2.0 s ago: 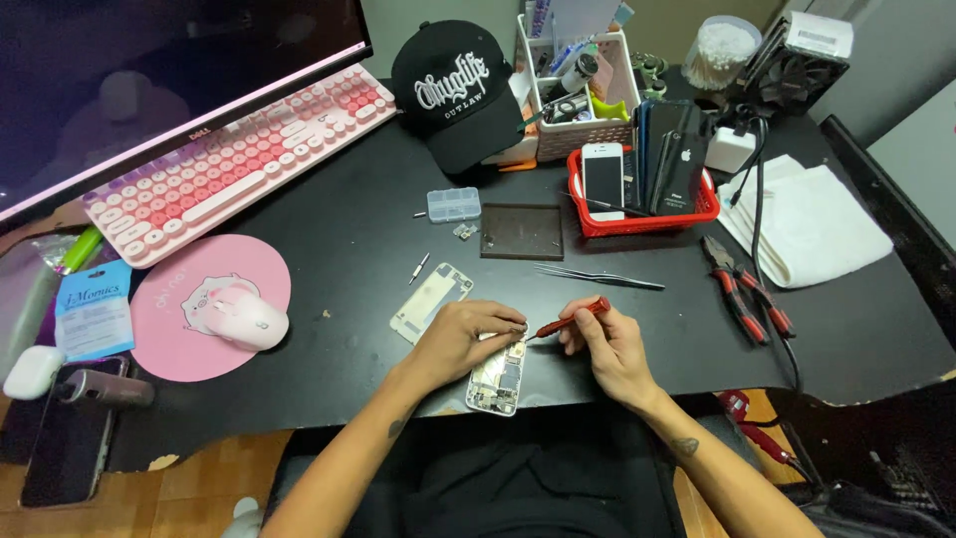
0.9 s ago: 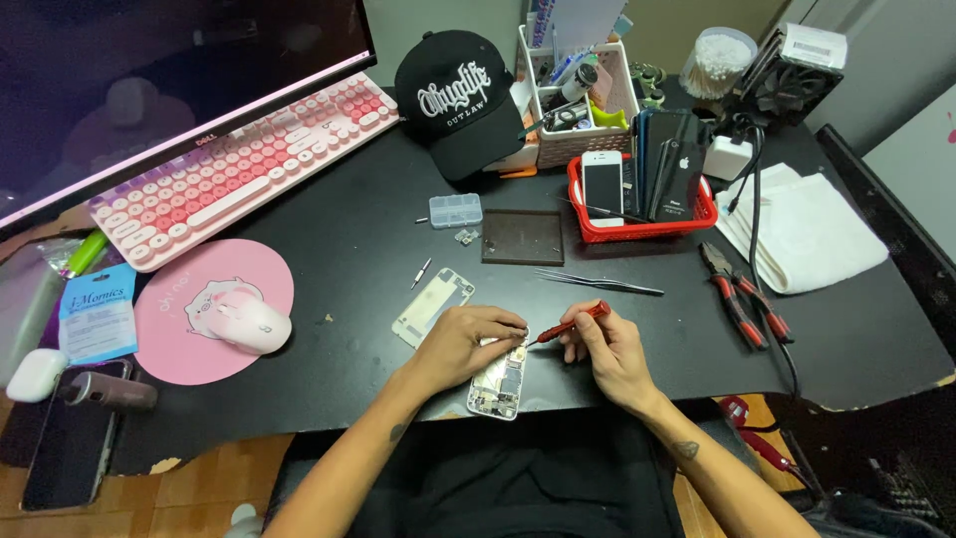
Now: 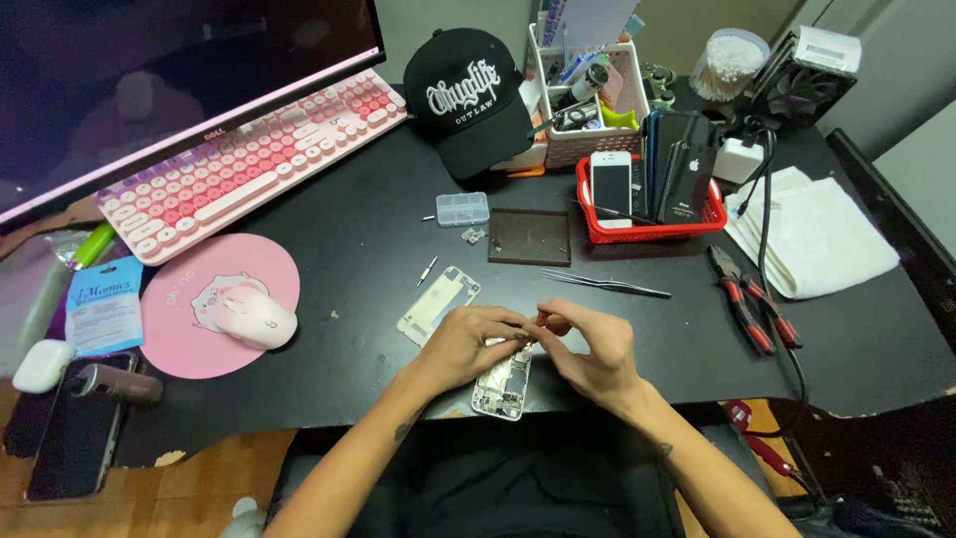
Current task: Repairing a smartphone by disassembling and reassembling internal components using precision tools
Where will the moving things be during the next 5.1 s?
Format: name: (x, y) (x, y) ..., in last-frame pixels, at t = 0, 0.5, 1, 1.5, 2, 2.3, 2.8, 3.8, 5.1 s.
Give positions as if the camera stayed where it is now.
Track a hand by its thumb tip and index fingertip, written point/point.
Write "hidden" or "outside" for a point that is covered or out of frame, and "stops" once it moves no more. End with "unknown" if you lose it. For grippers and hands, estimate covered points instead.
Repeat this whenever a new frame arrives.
left hand: (523, 344)/(532, 344) (523, 345)/(531, 346) (523, 346)/(528, 348) (522, 345)/(530, 346) (522, 345)/(528, 348) (524, 345)/(530, 348) (526, 364)/(536, 340) stops

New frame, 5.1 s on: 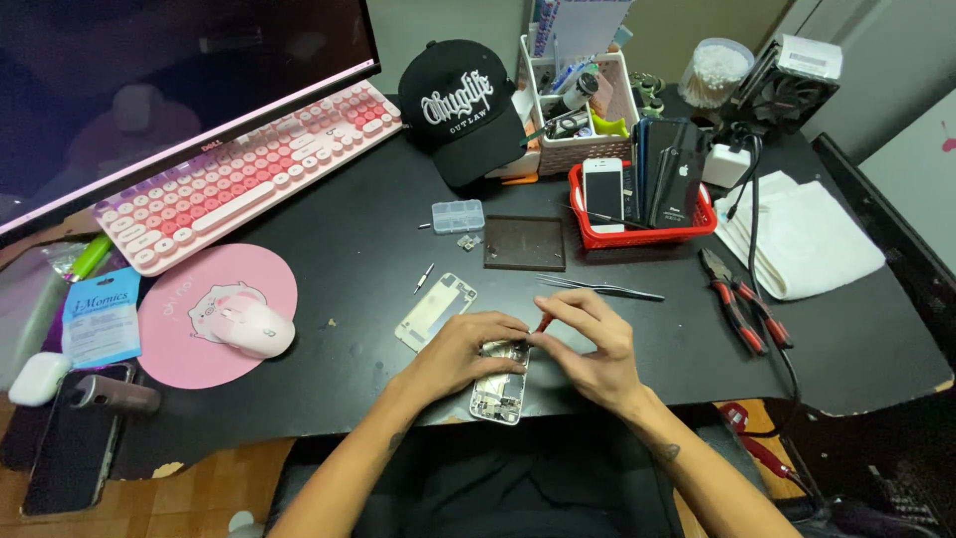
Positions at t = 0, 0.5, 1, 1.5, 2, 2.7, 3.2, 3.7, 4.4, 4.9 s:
right hand: (534, 330)/(538, 297) (532, 331)/(532, 308) (536, 326)/(533, 311) (539, 324)/(534, 308) (542, 318)/(537, 300) (535, 327)/(532, 302) (536, 336)/(530, 316) (543, 326)/(536, 305) (540, 331)/(522, 308) (543, 334)/(521, 313)

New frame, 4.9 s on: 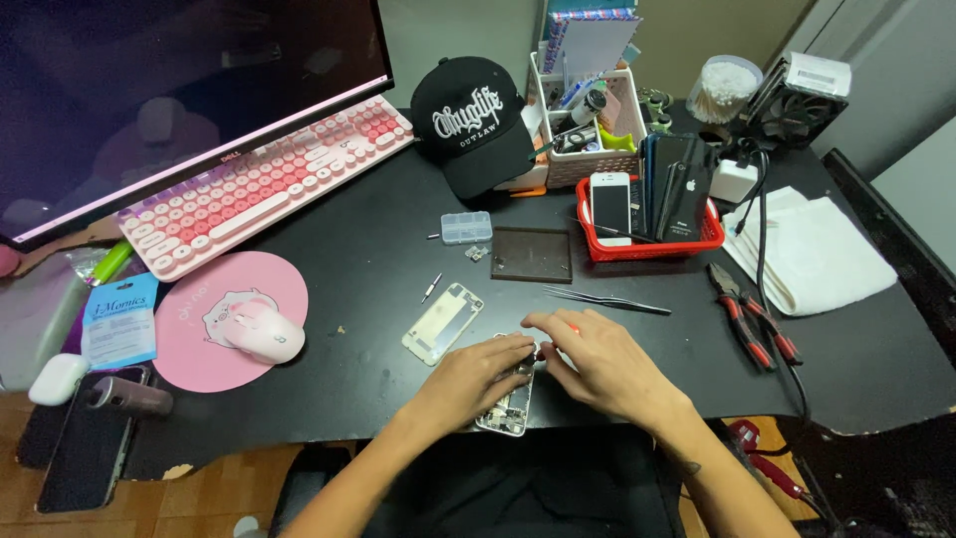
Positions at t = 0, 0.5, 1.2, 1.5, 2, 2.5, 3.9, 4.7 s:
opened white smartphone: (508, 389) (507, 389) (508, 389) (508, 388) (509, 391) (507, 391) (497, 355) (496, 357)
red precision screwdriver: (559, 341) (558, 345) (563, 340) (566, 340) (570, 334) (590, 328) stops
left hand: (522, 377)/(534, 353) (524, 354)/(534, 349) (527, 357)/(531, 352) (527, 358)/(533, 350) (524, 355)/(527, 352) (525, 370)/(537, 331) (510, 385)/(528, 375) (515, 381)/(508, 370)
right hand: (547, 344)/(525, 323) (550, 349)/(527, 320) (555, 341)/(540, 316) (569, 343)/(545, 315) (574, 334)/(557, 312) (601, 332)/(588, 325) (536, 376)/(525, 360) (540, 368)/(531, 358)

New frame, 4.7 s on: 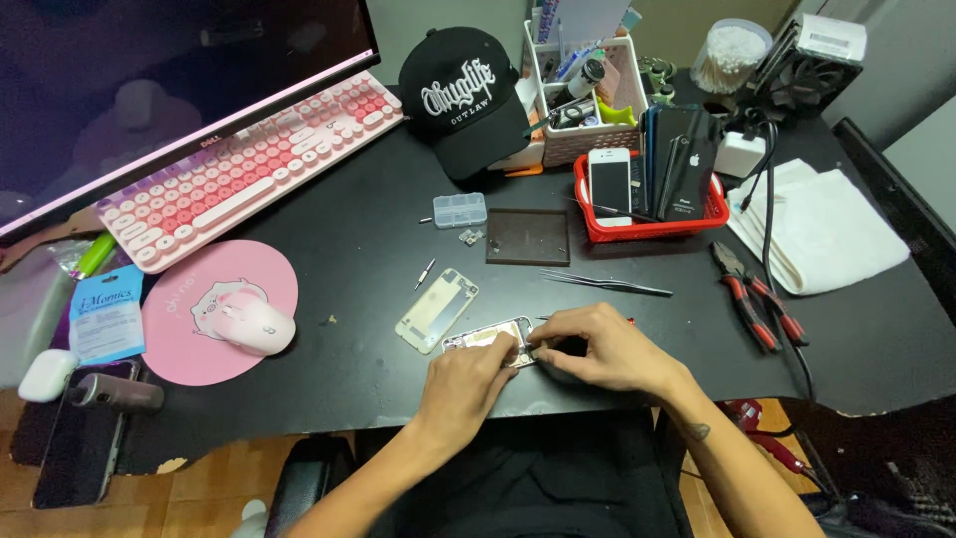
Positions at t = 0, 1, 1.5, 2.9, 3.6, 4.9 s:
metal tweezers: (609, 284) (596, 282) (609, 269) (574, 359) stops
left hand: (511, 369)/(503, 358) (523, 357)/(532, 342) (523, 353)/(511, 353) (511, 349)/(519, 344) (511, 352)/(519, 348) (510, 350)/(526, 328)
right hand: (535, 356)/(526, 345) (594, 290)/(593, 277) (614, 278)/(606, 272) (579, 362)/(597, 367) (586, 363)/(599, 370) (593, 367)/(609, 375)

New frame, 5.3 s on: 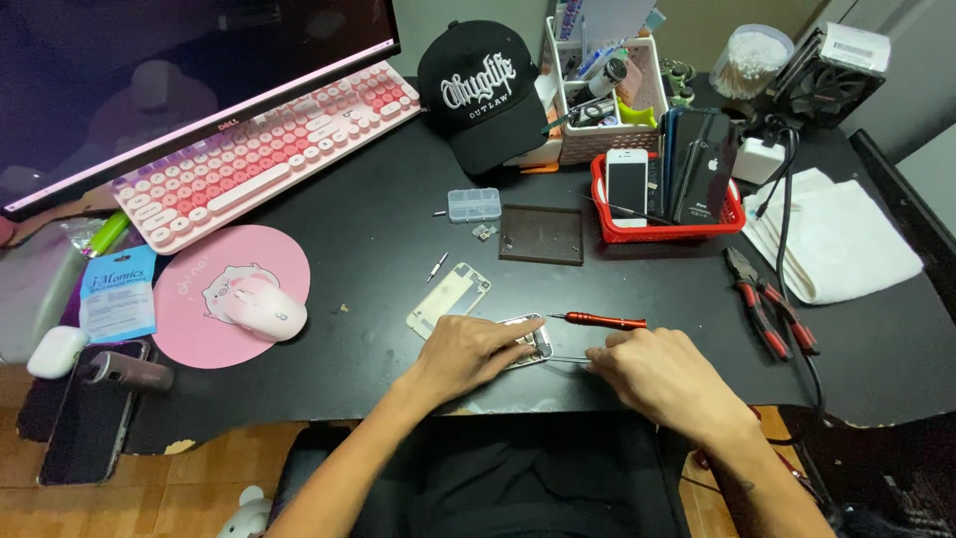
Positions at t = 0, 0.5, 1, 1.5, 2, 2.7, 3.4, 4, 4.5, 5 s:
right hand: (607, 367)/(621, 379) (607, 369)/(612, 375) (614, 370)/(612, 372) (609, 371)/(612, 374) (612, 373)/(614, 376) (605, 371)/(611, 372) (618, 364)/(602, 360) stops

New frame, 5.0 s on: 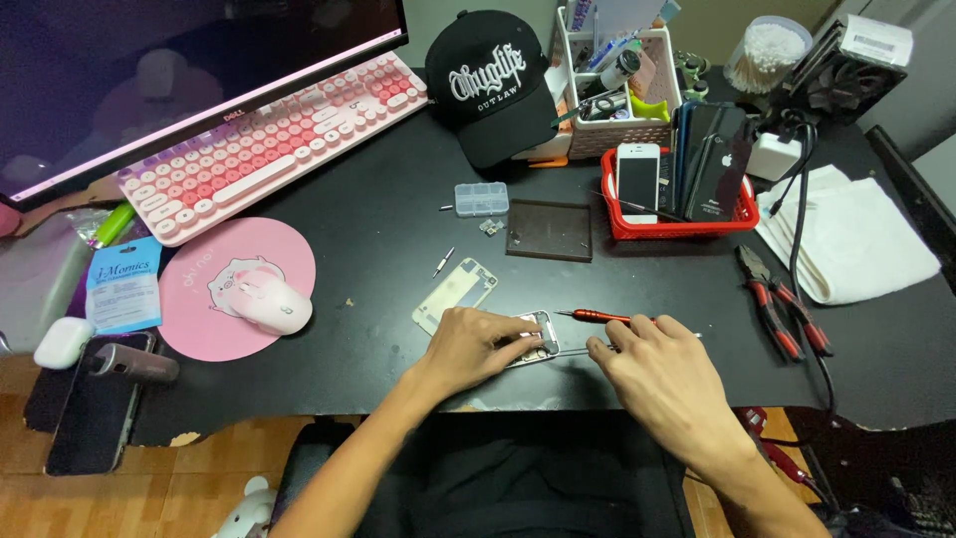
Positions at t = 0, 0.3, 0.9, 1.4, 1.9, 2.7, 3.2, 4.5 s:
right hand: (624, 362)/(607, 354) (627, 361)/(610, 353) (622, 364)/(606, 355) (621, 367)/(604, 357) (623, 365)/(610, 360) (627, 367)/(609, 357) (622, 372)/(614, 365) (620, 371)/(625, 381)

